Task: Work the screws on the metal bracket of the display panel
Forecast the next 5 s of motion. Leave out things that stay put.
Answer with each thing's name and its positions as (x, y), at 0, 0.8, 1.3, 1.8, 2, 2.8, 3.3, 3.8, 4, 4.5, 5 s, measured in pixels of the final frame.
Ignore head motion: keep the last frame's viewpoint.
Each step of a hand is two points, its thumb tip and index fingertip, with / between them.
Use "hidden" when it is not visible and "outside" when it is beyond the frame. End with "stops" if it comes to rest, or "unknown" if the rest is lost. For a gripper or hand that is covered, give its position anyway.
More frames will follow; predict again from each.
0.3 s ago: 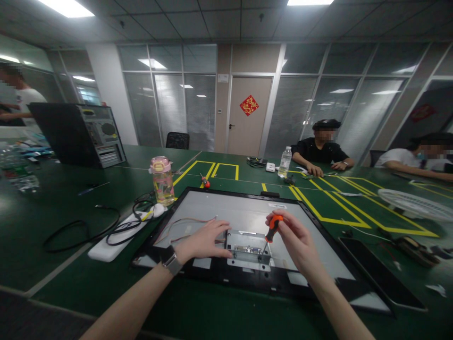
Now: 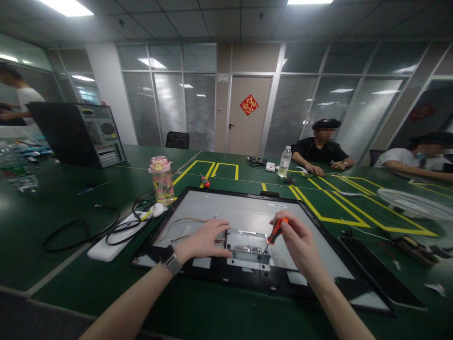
right hand: (283, 222)/(276, 219) (283, 222)/(275, 216) (283, 221)/(272, 210) (282, 220)/(273, 205) (275, 223)/(274, 208) (279, 223)/(275, 211) (282, 221)/(276, 211) (284, 222)/(278, 218) (287, 219)/(278, 214) (287, 220)/(279, 216) (282, 224)/(277, 218)

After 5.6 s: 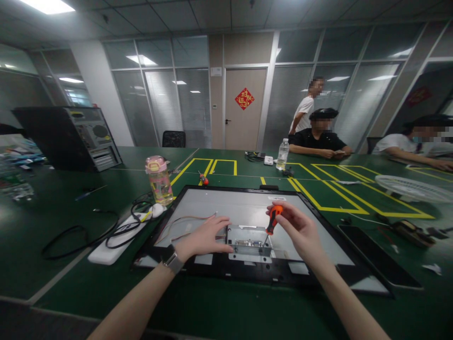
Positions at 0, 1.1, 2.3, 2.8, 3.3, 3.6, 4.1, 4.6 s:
right hand: (277, 215)/(274, 205) (280, 217)/(272, 204) (281, 217)/(272, 213) (285, 210)/(274, 207) (281, 213)/(273, 206) (280, 213)/(271, 202) (278, 216)/(271, 207) (276, 216)/(273, 203)

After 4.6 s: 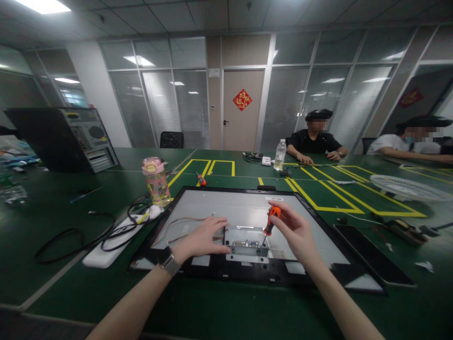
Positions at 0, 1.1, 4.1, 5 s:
orange and black screwdriver: (269, 228) (269, 227) (307, 228) (251, 222)
right hand: (272, 216)/(269, 203) (275, 216)/(268, 204) (309, 241)/(294, 227) (254, 209)/(256, 214)

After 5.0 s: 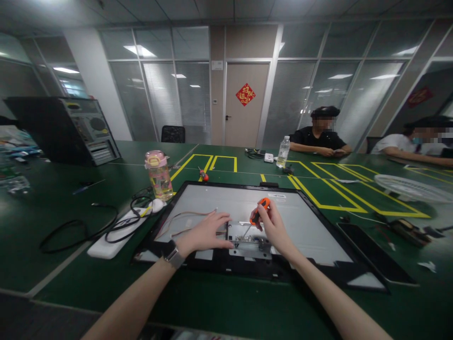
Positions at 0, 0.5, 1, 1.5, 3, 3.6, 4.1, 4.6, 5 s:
orange and black screwdriver: (255, 218) (254, 218) (252, 222) (246, 223) (249, 223) stops
right hand: (258, 205)/(259, 210) (258, 205)/(259, 209) (251, 215)/(254, 206) (247, 215)/(247, 198) (256, 213)/(251, 202) stops

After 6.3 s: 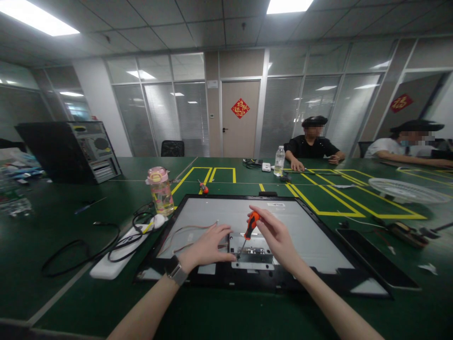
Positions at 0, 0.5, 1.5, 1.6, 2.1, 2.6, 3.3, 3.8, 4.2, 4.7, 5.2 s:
right hand: (257, 221)/(249, 208) (259, 219)/(250, 211) (257, 219)/(251, 212) (256, 220)/(251, 213) (256, 222)/(248, 212) (255, 224)/(249, 212) (257, 222)/(250, 212) (256, 221)/(249, 209) (254, 224)/(249, 216) (256, 224)/(250, 223) (257, 221)/(249, 216)

